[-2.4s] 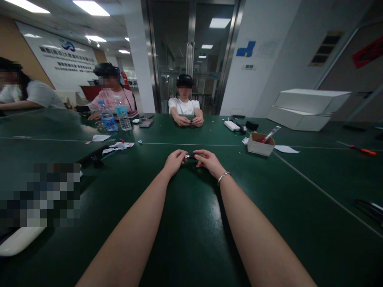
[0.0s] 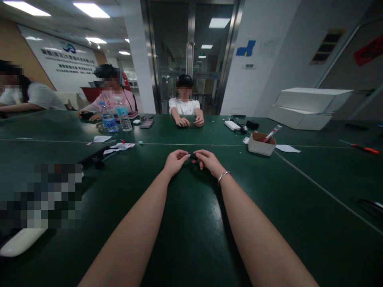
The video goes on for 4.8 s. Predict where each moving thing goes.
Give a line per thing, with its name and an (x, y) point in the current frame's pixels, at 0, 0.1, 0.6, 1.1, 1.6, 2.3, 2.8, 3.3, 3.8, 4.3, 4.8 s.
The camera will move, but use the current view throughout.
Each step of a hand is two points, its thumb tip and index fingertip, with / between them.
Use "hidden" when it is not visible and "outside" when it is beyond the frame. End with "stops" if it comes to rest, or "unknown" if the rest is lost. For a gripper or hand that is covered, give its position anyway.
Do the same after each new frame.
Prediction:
left hand: (189, 156)/(188, 154) (188, 156)/(188, 154) (189, 156)/(188, 154) (188, 155)/(187, 154) (187, 151)/(186, 159) (187, 153)/(187, 151) (188, 153)/(187, 160) (185, 150)/(183, 161) stops

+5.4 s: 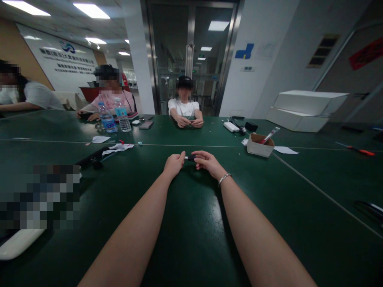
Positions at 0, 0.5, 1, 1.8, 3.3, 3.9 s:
left hand: (185, 151)/(183, 164) (187, 153)/(186, 162) (188, 156)/(187, 157) stops

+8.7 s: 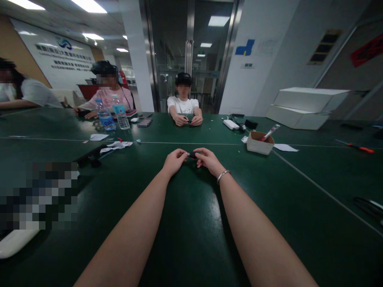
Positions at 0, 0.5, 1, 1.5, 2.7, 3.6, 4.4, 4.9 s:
left hand: (188, 154)/(187, 153) (189, 155)/(187, 153) (188, 154)/(187, 156) (186, 150)/(185, 160) (186, 150)/(184, 161) (187, 154)/(186, 155) stops

